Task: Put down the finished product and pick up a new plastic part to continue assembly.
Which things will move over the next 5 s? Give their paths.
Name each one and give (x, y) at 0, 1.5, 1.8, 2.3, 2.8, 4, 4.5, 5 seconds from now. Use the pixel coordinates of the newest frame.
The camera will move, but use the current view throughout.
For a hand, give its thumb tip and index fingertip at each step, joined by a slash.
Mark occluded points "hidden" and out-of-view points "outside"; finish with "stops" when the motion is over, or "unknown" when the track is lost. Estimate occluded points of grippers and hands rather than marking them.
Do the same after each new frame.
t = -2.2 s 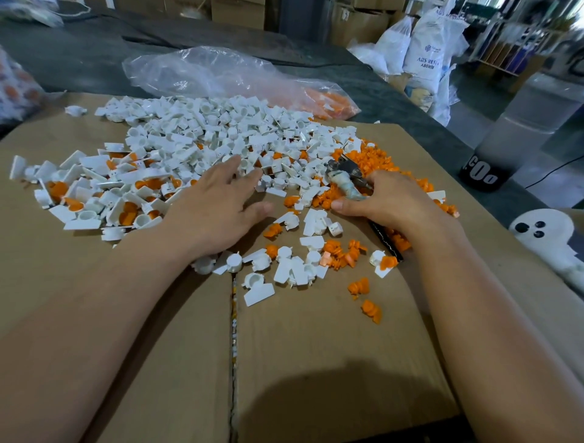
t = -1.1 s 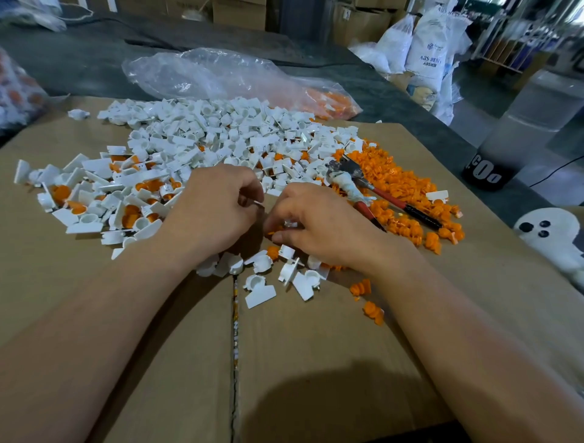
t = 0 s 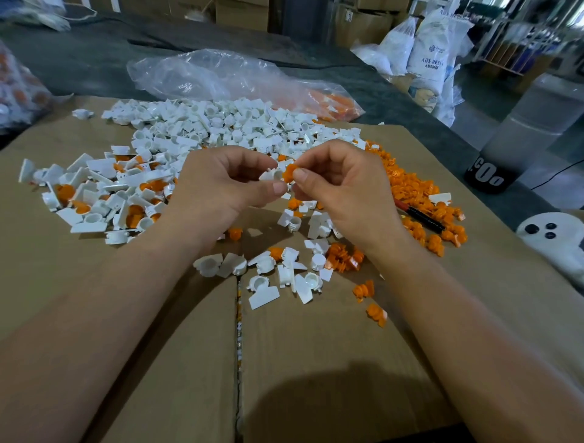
white plastic housing: (271, 177) (281, 183) (280, 191) (275, 179) (273, 176) (267, 180) stops
orange plastic insert: (290, 173) (292, 183) (290, 189) (288, 184) (284, 184) (281, 187) stops
left hand: (288, 185)/(282, 163) (292, 199)/(290, 170) (291, 205)/(291, 173) (282, 190)/(289, 170) (285, 192)/(292, 168) (276, 194)/(273, 188) stops
right hand: (291, 172)/(292, 167) (286, 180)/(294, 188) (290, 188)/(294, 195) (278, 190)/(285, 194) (269, 193)/(282, 167) (274, 203)/(266, 171) (279, 207)/(274, 184) (274, 203)/(273, 160)

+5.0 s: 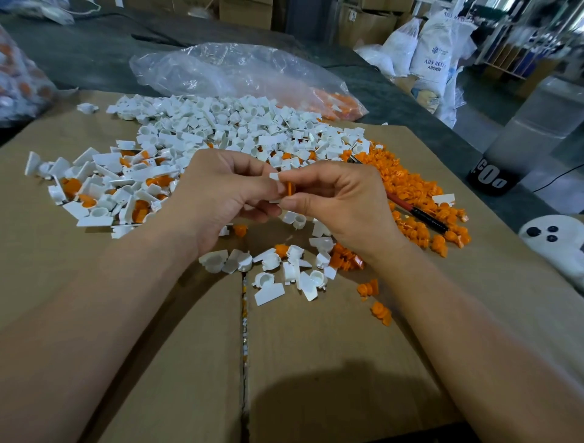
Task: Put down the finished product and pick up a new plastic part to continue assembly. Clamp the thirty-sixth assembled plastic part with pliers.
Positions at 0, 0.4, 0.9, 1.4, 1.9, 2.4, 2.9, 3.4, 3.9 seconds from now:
red and black pliers with taped handle: (395, 199) (395, 199) (395, 199) (395, 199) (395, 199) (365, 190) (367, 190) (363, 145) (310, 174)
white plastic housing: (275, 179) (274, 175) (279, 181) (276, 179) (271, 176) (269, 172) (266, 170) (247, 155) (240, 144)
orange plastic insert: (290, 188) (288, 186) (292, 192) (289, 190) (286, 184) (282, 178) (280, 177) (261, 155) (252, 142)
left hand: (283, 193)/(281, 187) (284, 188)/(282, 182) (290, 192)/(285, 186) (285, 191)/(282, 186) (278, 191)/(280, 186) (278, 185)/(277, 179) (277, 182)/(274, 174) (260, 162)/(257, 159) (253, 146)/(252, 147)
right hand: (280, 201)/(280, 158) (287, 197)/(282, 154) (291, 190)/(283, 183) (288, 188)/(281, 183) (280, 198)/(276, 154) (347, 208)/(373, 193) (353, 217)/(379, 208) (359, 160)/(352, 154) (299, 187)/(298, 172)

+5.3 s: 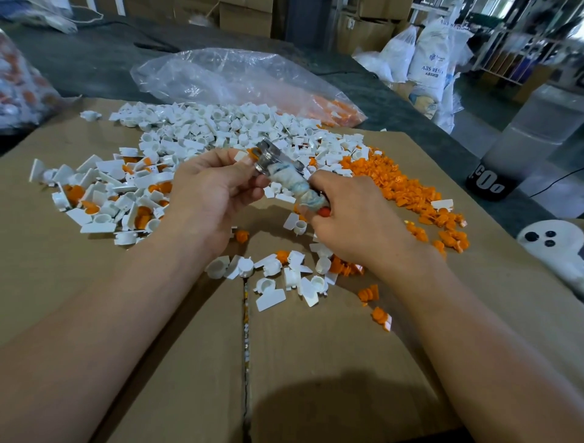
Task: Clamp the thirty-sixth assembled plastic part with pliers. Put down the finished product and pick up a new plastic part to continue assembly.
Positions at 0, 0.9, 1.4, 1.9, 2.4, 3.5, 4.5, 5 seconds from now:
red and black pliers with taped handle: (305, 193) (370, 186) (367, 193) (400, 212) stops
orange plastic insert: (253, 155) (177, 164) (135, 169) stops
white plastic housing: (295, 224) (295, 224) (295, 224) (295, 232) (291, 216) (277, 184) stops
orange plastic insert: hidden (301, 207) (301, 207) (301, 207) hidden (289, 190) stops
left hand: (254, 160)/(251, 161) (165, 158)/(177, 151) (276, 187)/(283, 184) (296, 220)/(306, 216) (298, 213)/(298, 207) (285, 194)/(291, 181) (284, 190)/(284, 181) (285, 196)/(285, 187)
right hand: (296, 207)/(303, 198) (349, 197)/(376, 179) (344, 207)/(376, 185) (324, 176)/(329, 165) (291, 198)/(295, 195) (285, 197)/(289, 189) (288, 199)/(286, 156) (286, 201)/(281, 164)

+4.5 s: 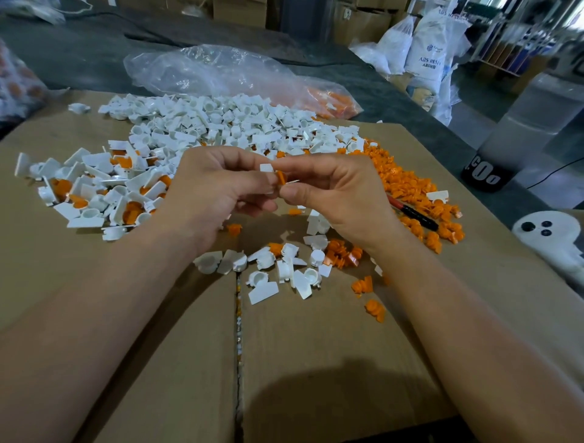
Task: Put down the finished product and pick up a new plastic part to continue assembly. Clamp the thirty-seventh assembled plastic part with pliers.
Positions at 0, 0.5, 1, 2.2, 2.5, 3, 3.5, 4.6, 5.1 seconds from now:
red and black pliers with taped handle: (394, 202) (394, 202) (394, 202) (394, 202) (394, 202) (394, 202) (394, 202) (365, 147) (307, 171)
white plastic housing: (267, 170) (269, 173) (268, 173) (271, 171) (270, 174) (270, 177) (268, 174) (252, 158) (236, 144)
orange plastic insert: (281, 177) (282, 180) (281, 178) (285, 180) (284, 181) (284, 184) (283, 181) (266, 161) (250, 142)
left hand: (277, 182)/(276, 172) (277, 188)/(277, 179) (278, 184)/(276, 177) (279, 181)/(279, 176) (280, 185)/(279, 182) (279, 189)/(278, 186) (278, 184)/(275, 179) (263, 165)/(260, 161) (247, 144)/(246, 142)
right hand: (280, 191)/(278, 146) (279, 193)/(273, 155) (287, 181)/(275, 152) (287, 189)/(283, 159) (281, 198)/(275, 155) (278, 199)/(275, 157) (347, 162)/(355, 146) (375, 171)/(374, 173) (310, 196)/(308, 170)

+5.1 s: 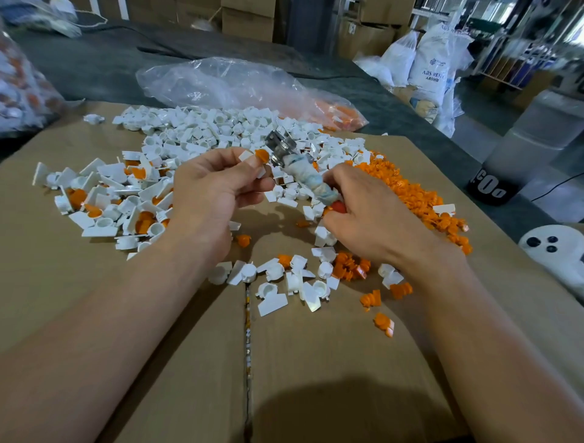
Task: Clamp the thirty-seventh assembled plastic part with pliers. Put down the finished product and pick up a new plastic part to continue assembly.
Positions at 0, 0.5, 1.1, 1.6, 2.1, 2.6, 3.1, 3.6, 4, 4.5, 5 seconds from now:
red and black pliers with taped handle: (319, 186) (312, 194) (304, 202) (300, 205) (299, 202) (362, 185) (375, 194) (374, 196) (369, 201) (401, 215) (401, 215)
white plastic housing: (247, 157) (246, 156) (241, 164) (239, 169) (241, 168) (247, 168) hidden hidden hidden hidden hidden
orange plastic insert: (262, 156) (258, 155) (252, 163) (250, 168) (252, 165) (254, 164) hidden hidden hidden hidden hidden
left hand: (258, 157)/(258, 156) (257, 156)/(256, 157) (250, 167)/(250, 167) (250, 174)/(251, 174) (252, 171)/(251, 171) (249, 165)/(251, 158) (189, 165)/(202, 167) (206, 178)/(223, 175) (262, 205)/(272, 201) (270, 207)/(280, 205) (300, 200)/(305, 176)
right hand: (318, 209)/(316, 183) (314, 221)/(317, 204) (294, 217)/(301, 211) (292, 220)/(302, 215) (292, 217)/(304, 211) (343, 195)/(363, 187) (354, 207)/(382, 193) (342, 205)/(381, 204) (345, 200)/(363, 185) (311, 205)/(299, 195) (300, 179)/(294, 188)

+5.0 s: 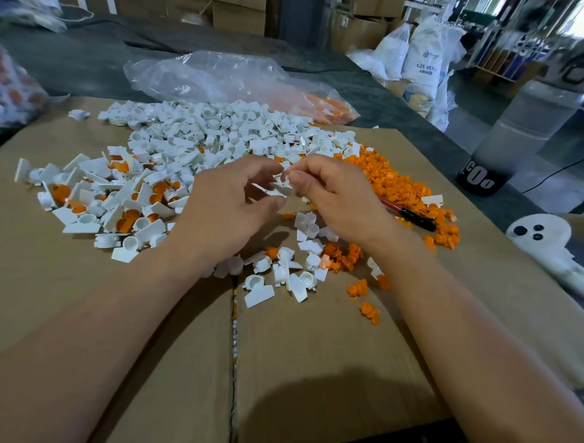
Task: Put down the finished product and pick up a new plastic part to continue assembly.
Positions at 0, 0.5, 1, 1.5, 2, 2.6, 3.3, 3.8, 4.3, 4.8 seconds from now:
white plastic housing: (269, 191) (276, 187) (266, 184) (267, 184) (267, 184) (272, 193) (268, 181) stops
orange plastic insert: hidden hidden (326, 201) (327, 191) (292, 188) (281, 198) (279, 191) stops
left hand: (287, 193)/(292, 168) (279, 181)/(274, 185) (277, 191)/(275, 182) (277, 191)/(277, 180) (272, 191)/(276, 180) (277, 201)/(285, 190) (272, 195)/(276, 183) (277, 194)/(277, 179) (275, 191)/(275, 183) (277, 192)/(272, 183)
right hand: (287, 172)/(281, 181) (321, 152)/(321, 168) (322, 203)/(324, 189) (330, 189)/(324, 184) (298, 189)/(288, 181) (279, 194)/(278, 189) (275, 200)/(274, 179) (271, 197)/(275, 181) (269, 199)/(267, 165) (269, 204)/(277, 150)

